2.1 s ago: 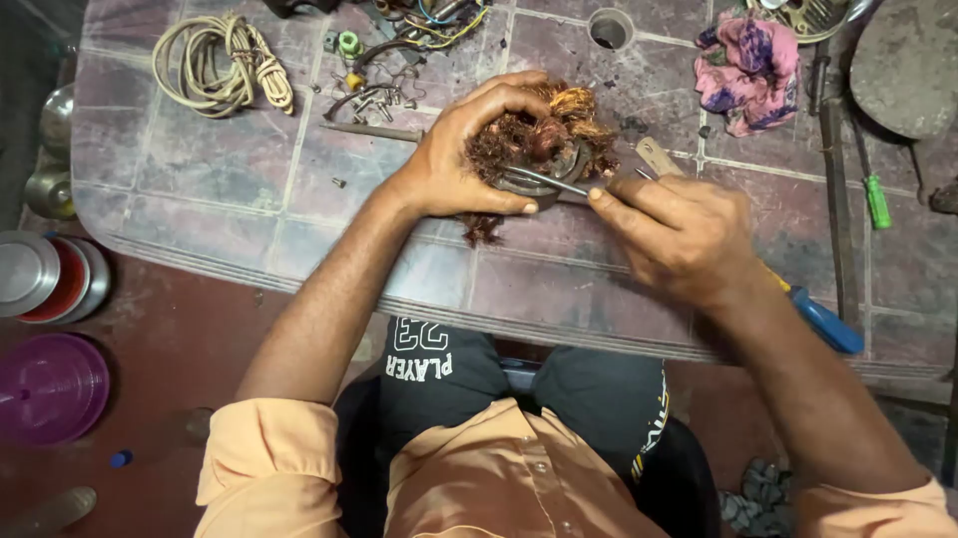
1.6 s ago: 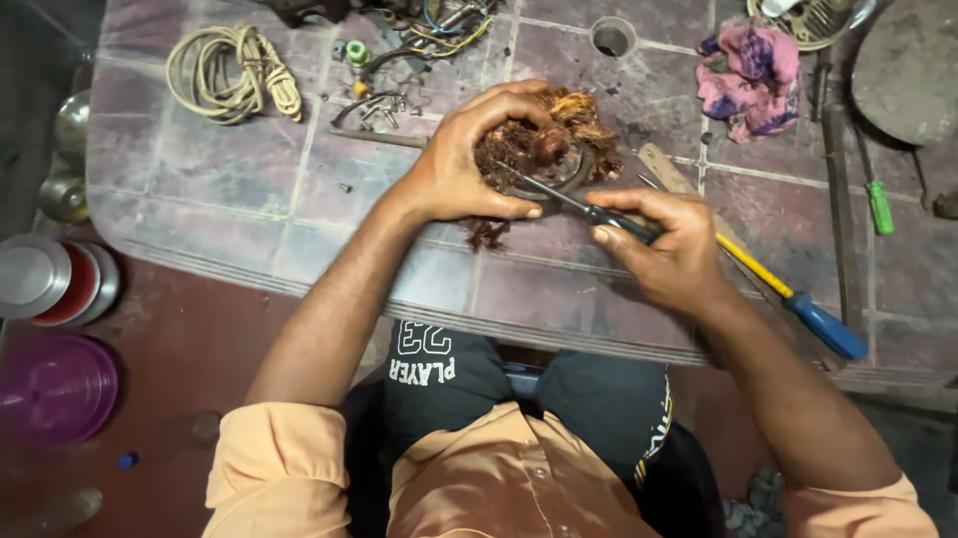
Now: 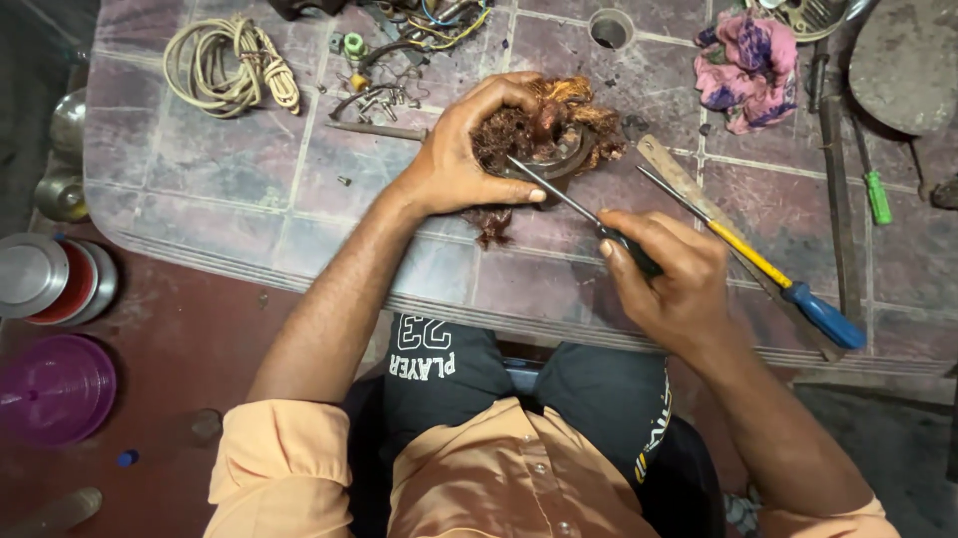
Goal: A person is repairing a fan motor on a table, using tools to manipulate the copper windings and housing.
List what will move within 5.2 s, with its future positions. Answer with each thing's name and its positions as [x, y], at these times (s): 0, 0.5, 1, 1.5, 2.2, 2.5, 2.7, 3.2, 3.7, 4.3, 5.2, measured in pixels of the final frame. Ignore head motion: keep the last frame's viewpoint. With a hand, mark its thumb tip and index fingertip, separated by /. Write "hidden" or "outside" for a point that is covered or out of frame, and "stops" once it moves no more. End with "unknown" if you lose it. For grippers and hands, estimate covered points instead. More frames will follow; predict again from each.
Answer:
fan motor with copper windings: [546, 139] [548, 139] [548, 131] [549, 119] [545, 123] [546, 123] [546, 118] [558, 133] [544, 119] [556, 130] [537, 122]
black-handled screwdriver: [588, 217] [593, 207] [568, 205] [557, 181] [607, 214] [587, 202] [569, 193] [678, 171] [669, 190] [702, 161] [702, 161]
left hand: [540, 197]/[530, 119] [543, 197]/[532, 120] [545, 185]/[532, 114] [554, 171]/[523, 103] [546, 177]/[526, 105] [543, 176]/[527, 107] [550, 172]/[523, 102] [568, 188]/[542, 112] [561, 173]/[524, 96] [562, 211]/[546, 106] [554, 179]/[528, 87]
right hand: [608, 241]/[605, 215] [609, 235]/[607, 207] [574, 240]/[573, 211] [565, 219]/[574, 186] [622, 248]/[621, 217] [591, 236]/[591, 208] [574, 227]/[577, 203] [620, 188]/[639, 146] [632, 215]/[647, 182] [551, 213]/[585, 155] [543, 134]/[545, 106]

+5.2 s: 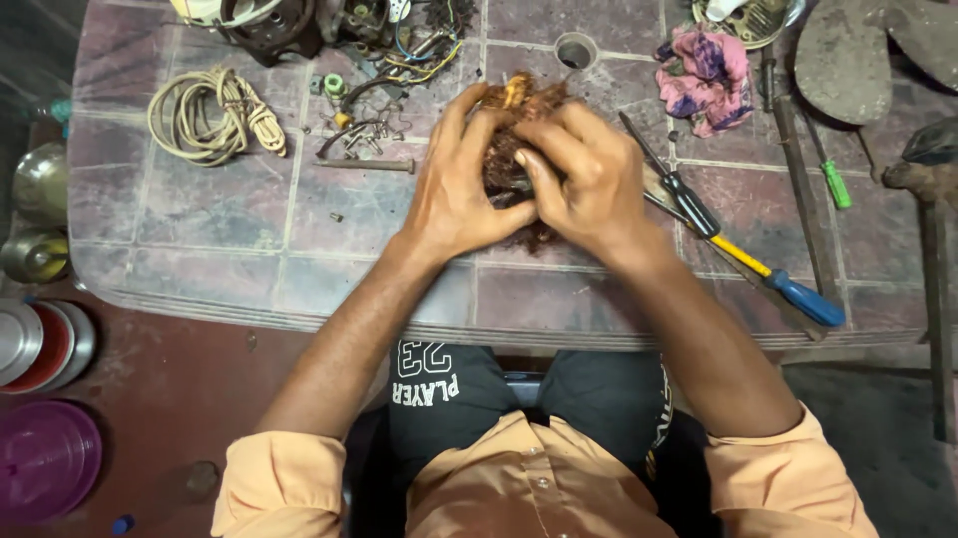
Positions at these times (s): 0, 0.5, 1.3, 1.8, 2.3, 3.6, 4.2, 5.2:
fan motor with copper windings: [518, 142] [510, 125] [548, 138] [562, 124] [569, 131] [553, 120] [547, 107] [543, 115]
bundle of loose copper wire: hidden [556, 210] [582, 224] [552, 201] [552, 201] [552, 201] [552, 201] [504, 197]
left hand: [537, 193]/[506, 110] [535, 184]/[472, 114] [572, 175]/[511, 130] [552, 160]/[515, 96] [553, 169]/[508, 47] [505, 171]/[592, 67] [516, 130]/[577, 75] [548, 99]/[548, 80]
right hand: [524, 152]/[524, 127] [582, 187]/[581, 168] [555, 243]/[570, 211] [567, 270]/[565, 252] [663, 201]/[665, 192] [561, 158]/[561, 150] [568, 111]/[555, 137] [580, 145]/[568, 160]

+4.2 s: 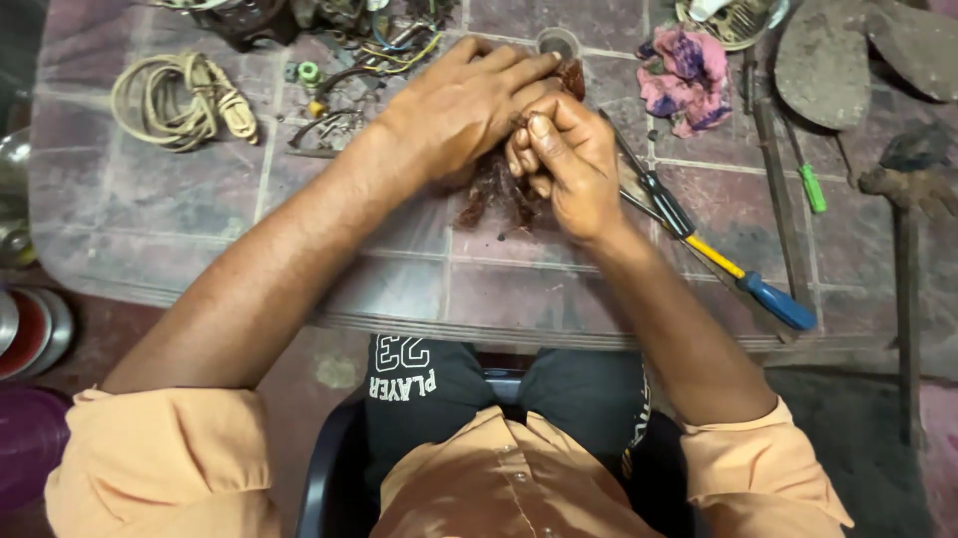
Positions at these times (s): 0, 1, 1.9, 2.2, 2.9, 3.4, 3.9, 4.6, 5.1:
fan motor with copper windings: [524, 112] [515, 121] [536, 107] [536, 115] [554, 132] [558, 122] [467, 69] [471, 95] [474, 72]
bundle of loose copper wire: [500, 197] [474, 198] [520, 186] [527, 184] [512, 233] [512, 193] [512, 153] [512, 153] [494, 154]
left hand: [493, 134]/[553, 82] [523, 104]/[523, 85] [517, 87]/[542, 53] [486, 172]/[578, 56] [529, 158]/[556, 109] [534, 106]/[544, 90] [440, 118]/[459, 56] [456, 149]/[475, 80] [441, 127]/[473, 6]
right hand: [541, 115]/[529, 140] [556, 150]/[544, 165] [585, 101]/[575, 113] [614, 68]/[601, 96] [582, 151]/[568, 164] [560, 222]/[552, 254] [692, 119]/[682, 129] [509, 197]/[550, 103] [509, 157]/[532, 164]

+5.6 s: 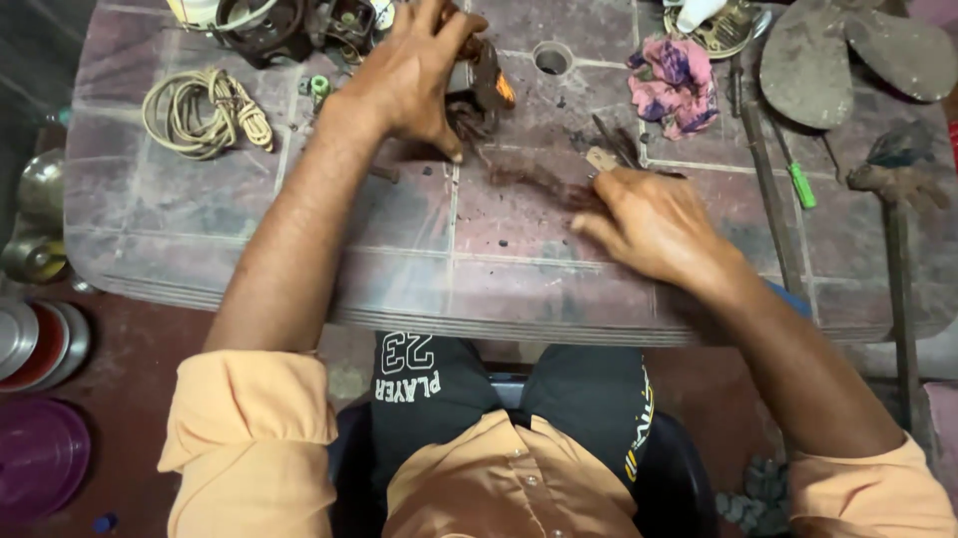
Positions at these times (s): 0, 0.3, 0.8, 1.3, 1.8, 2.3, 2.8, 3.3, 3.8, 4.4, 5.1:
bundle of loose copper wire: [542, 182] [536, 206] [496, 170] [590, 151] [582, 249] [577, 234] [604, 170] [529, 157] [521, 159] [566, 206] [559, 198]
left hand: [453, 151]/[480, 20] [440, 166]/[486, 26] [448, 143]/[481, 30] [428, 122]/[476, 7] [504, 182]/[563, 101] [541, 210]/[557, 202] [597, 200]/[612, 144] [544, 135]/[566, 156] [530, 128]/[547, 161] [601, 200]/[554, 204] [579, 181]/[590, 205]
right hand: [582, 223]/[607, 187] [532, 178]/[565, 119] [475, 154]/[495, 163] [590, 167]/[609, 176] [594, 199]/[597, 163] [602, 274]/[628, 218] [637, 164]/[625, 130] [731, 160]/[727, 146] [681, 186]/[692, 168] [553, 297]/[587, 242] [588, 209]/[596, 168]

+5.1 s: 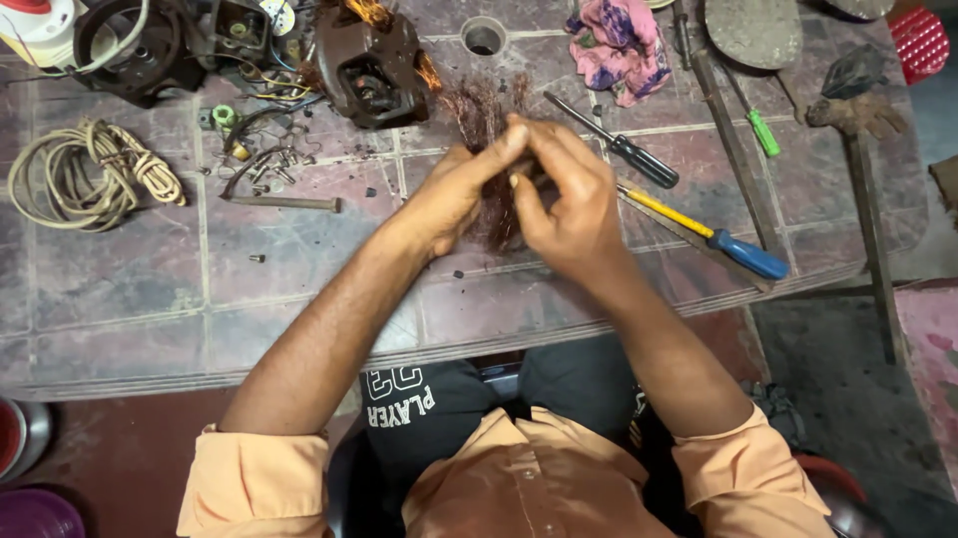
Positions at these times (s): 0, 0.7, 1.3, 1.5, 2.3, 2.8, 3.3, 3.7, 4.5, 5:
bundle of loose copper wire: [491, 161] [464, 115] [477, 124] [473, 122] [471, 151] [502, 163] [529, 169] [520, 150] [533, 172] [530, 143]
left hand: [509, 139]/[529, 160] [458, 96]/[497, 64] [486, 113]/[512, 67] [482, 114]/[510, 78] [491, 143]/[498, 150] [522, 139]/[520, 119] [547, 203]/[566, 217] [493, 118]/[476, 121] [555, 227]/[515, 219] [505, 96]/[504, 96]
right hand: [523, 169]/[522, 122] [549, 167]/[566, 132] [555, 161]/[579, 141] [562, 146]/[589, 128] [516, 205]/[555, 118] [516, 101]/[530, 79] [525, 127]/[514, 88] [526, 152]/[519, 137] [530, 144]/[549, 142] [511, 162]/[530, 147]

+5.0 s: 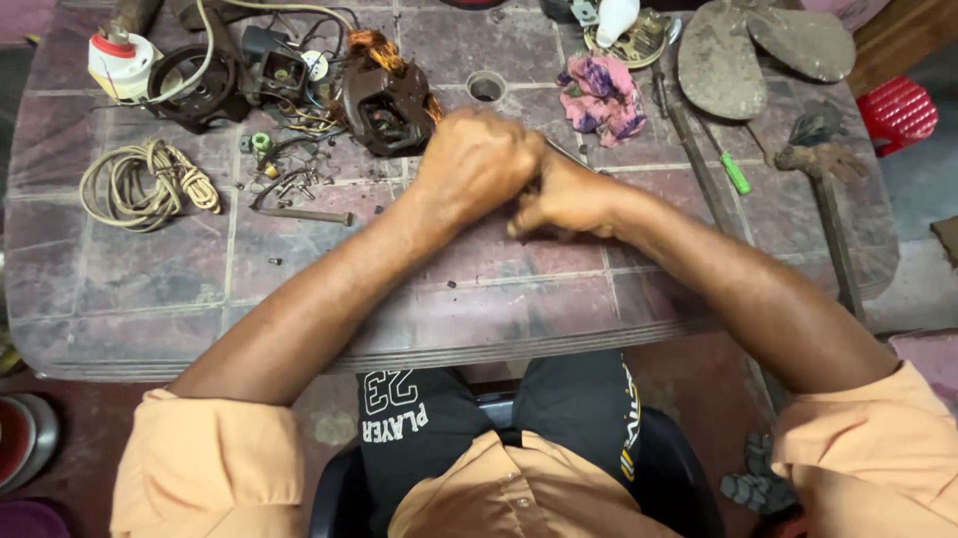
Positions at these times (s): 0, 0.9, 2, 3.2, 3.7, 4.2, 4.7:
bundle of loose copper wire: [533, 182] [540, 212] [515, 191] [530, 217] [467, 145] [516, 164] [541, 201]
left hand: [511, 143]/[510, 143] [563, 270]/[539, 246] [517, 241]/[530, 213] [506, 217]/[497, 207] [451, 111]/[473, 129] [519, 158]/[537, 145] [546, 271]/[531, 245]
right hand: [518, 201]/[535, 188] [528, 169]/[574, 182] [531, 203]/[528, 172] [535, 189]/[547, 223] [521, 273]/[567, 178] [520, 284]/[505, 271] [537, 125]/[540, 136]

